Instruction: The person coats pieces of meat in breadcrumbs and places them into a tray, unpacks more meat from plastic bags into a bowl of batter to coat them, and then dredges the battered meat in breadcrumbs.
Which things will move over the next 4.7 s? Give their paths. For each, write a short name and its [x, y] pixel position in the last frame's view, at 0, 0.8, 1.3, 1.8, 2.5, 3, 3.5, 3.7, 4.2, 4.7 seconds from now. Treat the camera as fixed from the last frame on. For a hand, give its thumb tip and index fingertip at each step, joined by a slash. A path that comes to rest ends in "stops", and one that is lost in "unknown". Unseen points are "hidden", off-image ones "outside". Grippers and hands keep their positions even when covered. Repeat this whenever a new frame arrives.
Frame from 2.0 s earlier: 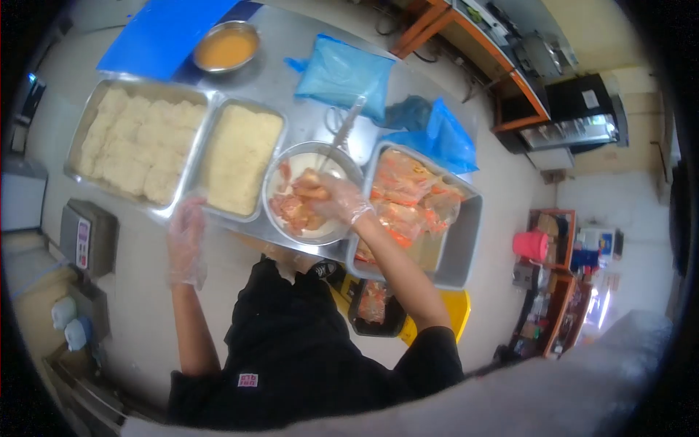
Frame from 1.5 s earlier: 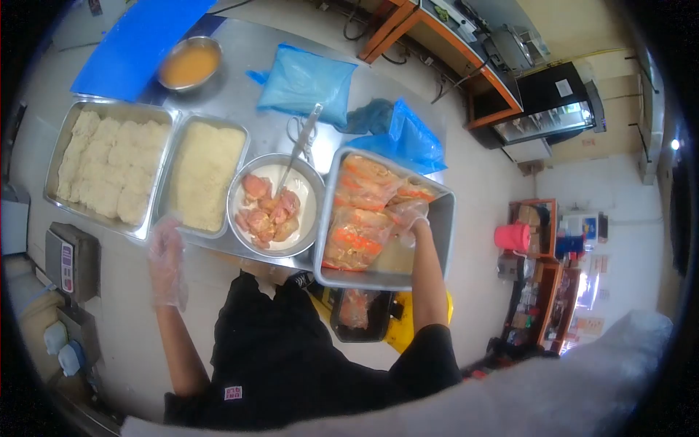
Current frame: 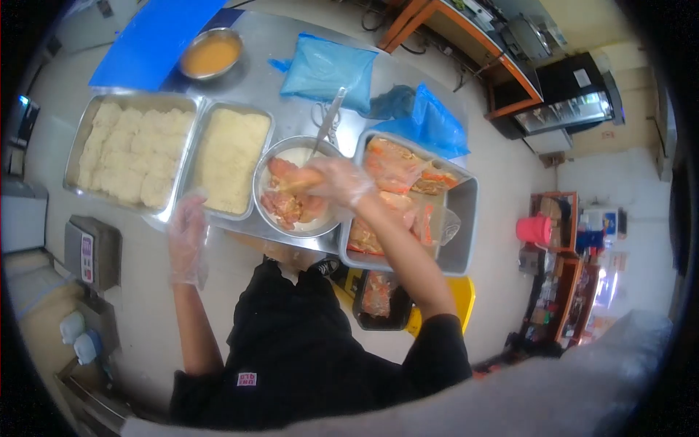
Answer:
clear plastic bag with orange stripe: [437, 225] [418, 228] [414, 232] [428, 241] [419, 238] [483, 264] [420, 311] [380, 297] stops
left hand: [198, 209]/[201, 201] [239, 196]/[243, 190] [215, 194]/[221, 190] [206, 201]/[212, 196] [217, 197]/[222, 191] [278, 189]/[280, 183] [305, 183]/[309, 180] [293, 192]/[296, 188] [251, 214]/[252, 207] [266, 206]/[269, 201]
right hand: [311, 194]/[307, 175] [409, 229]/[407, 223] [406, 229]/[405, 227] [429, 235]/[426, 219] [442, 234]/[449, 231] [510, 271]/[510, 268] [468, 301]/[467, 296] [480, 225]/[478, 215] [439, 177]/[439, 176] [426, 194]/[424, 178]

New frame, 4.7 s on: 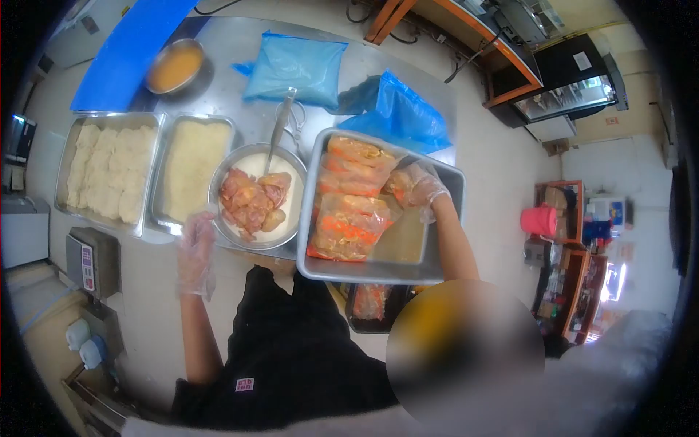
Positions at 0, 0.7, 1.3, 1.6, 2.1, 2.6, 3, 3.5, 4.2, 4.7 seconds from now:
handful of raw meat pieces: [401, 186] [426, 182] [280, 187] [278, 179] [258, 185] [267, 194] stops
left hand: [208, 223]/[213, 218] [188, 230]/[194, 223] [159, 228]/[164, 222] [139, 236]/[144, 230] [145, 223]/[150, 217] [163, 217]/[168, 210] [180, 214]/[186, 208] [166, 224]/[172, 218] [149, 225]/[154, 220] [153, 225]/[157, 219]
right hand: [403, 194]/[401, 176] [419, 188]/[413, 178] [255, 178]/[257, 163] [251, 179]/[258, 167] [255, 182]/[245, 165] [354, 247]/[356, 243] [364, 220]/[368, 218] [365, 200]/[365, 186] [348, 221]/[348, 207] [356, 197]/[360, 193]

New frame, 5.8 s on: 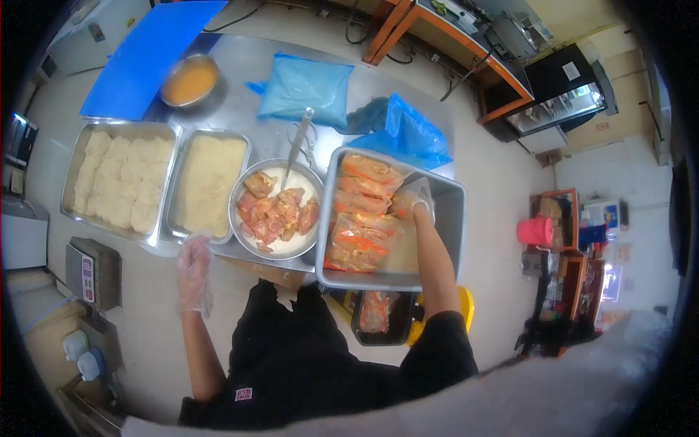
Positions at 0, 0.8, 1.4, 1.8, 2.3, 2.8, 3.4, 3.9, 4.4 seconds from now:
clear plastic bag with orange stripe: [413, 200] [398, 201] [384, 203] [412, 201] [414, 202] [418, 226] [402, 216] [454, 254] [429, 334]
raw meat piece: [403, 204] [413, 175] [262, 187] [254, 192] [254, 192] [254, 192] hidden hidden hidden
left hand: [204, 246]/[208, 241] [179, 229]/[184, 224] [159, 237]/[164, 231] [160, 235]/[165, 230] [154, 244]/[160, 240] [158, 234]/[165, 231] [165, 232]/[172, 228] [175, 227]/[180, 221] [201, 219]/[208, 215]
right hand: [391, 207]/[394, 199] [405, 187]/[399, 176] [257, 197]/[267, 177] [414, 189]/[420, 188] [392, 199]/[402, 190] [418, 226]/[414, 221] [396, 194]/[402, 172] [485, 269]/[489, 266] [454, 340]/[459, 341]

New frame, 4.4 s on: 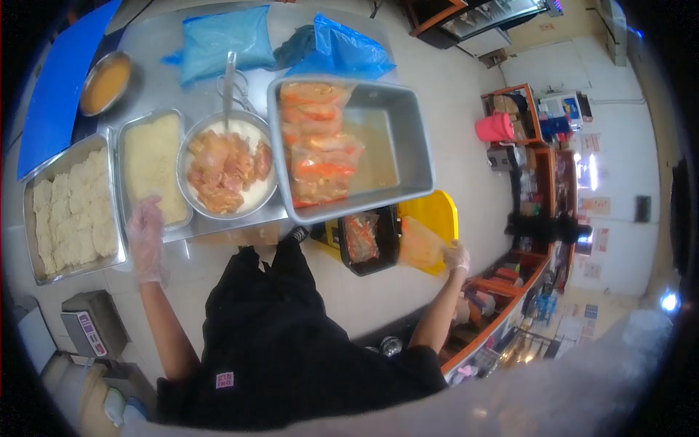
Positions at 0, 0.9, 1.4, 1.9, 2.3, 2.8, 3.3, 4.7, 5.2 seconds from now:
slotted metal spatula: [228, 90] [228, 90] [227, 88] [222, 102] [169, 92] [210, 117] [162, 103] [189, 148] [190, 150]
left hand: [153, 206]/[159, 201] [142, 236]/[145, 229] [230, 49]/[236, 56] [227, 63]/[236, 56] [151, 20]/[168, 30] [205, 67]/[208, 68] [136, 28]/[149, 37] [197, 102]/[194, 95] [190, 96]/[190, 110]
right hand: [449, 245]/[454, 244] [347, 112]/[341, 105] [303, 124]/[299, 118] [335, 151]/[328, 145] [332, 151]/[324, 143] [329, 148]/[323, 141] [337, 149]/[329, 141] [333, 166]/[327, 157] [329, 169]/[325, 159]

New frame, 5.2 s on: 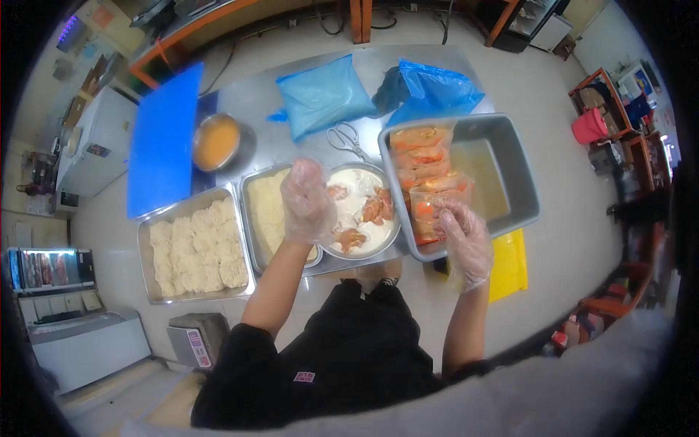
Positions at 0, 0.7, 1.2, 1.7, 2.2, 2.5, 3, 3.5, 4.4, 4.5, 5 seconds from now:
slotted metal spatula: [322, 208] [317, 207] [330, 207] [339, 186] [327, 191] [325, 191] [321, 191] [318, 191] [315, 191] [320, 186] [358, 128]
left hand: [317, 167]/[318, 177] [277, 169]/[274, 162] [311, 161]/[304, 157] [283, 121]/[292, 119] [295, 140]/[302, 138] [237, 143]/[240, 141] [258, 148]/[260, 144] [300, 149]/[304, 155] [317, 165]/[317, 152] [320, 157]/[321, 149] [345, 111]/[355, 113]
right hand: [443, 215]/[439, 206] [444, 219]/[440, 210] [444, 224]/[440, 213] [442, 223]/[439, 211] [420, 220]/[418, 208] [410, 222]/[410, 209] [403, 223]/[403, 207] [419, 227]/[417, 212] [449, 239]/[450, 223] [447, 240]/[448, 224] [401, 227]/[398, 215]

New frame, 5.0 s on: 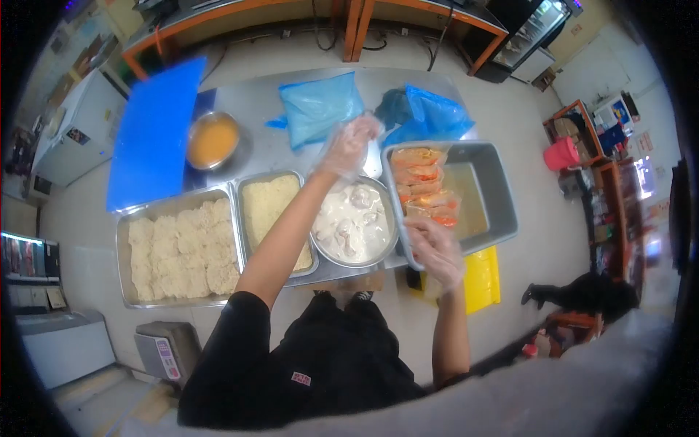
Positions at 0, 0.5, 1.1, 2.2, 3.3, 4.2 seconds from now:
battered meat piece: hidden [358, 204] [351, 208] [356, 191] [340, 208] [340, 219]
left hand: [370, 124]/[374, 127] [268, 193]/[269, 182] [263, 254]/[260, 243] [291, 220]/[276, 201] [289, 205]/[273, 187] [299, 259]/[277, 236]
right hand: [413, 234]/[409, 223] [358, 205]/[365, 197] [348, 215]/[347, 202] [359, 199]/[356, 191] [358, 206]/[355, 195] [361, 206]/[357, 197]

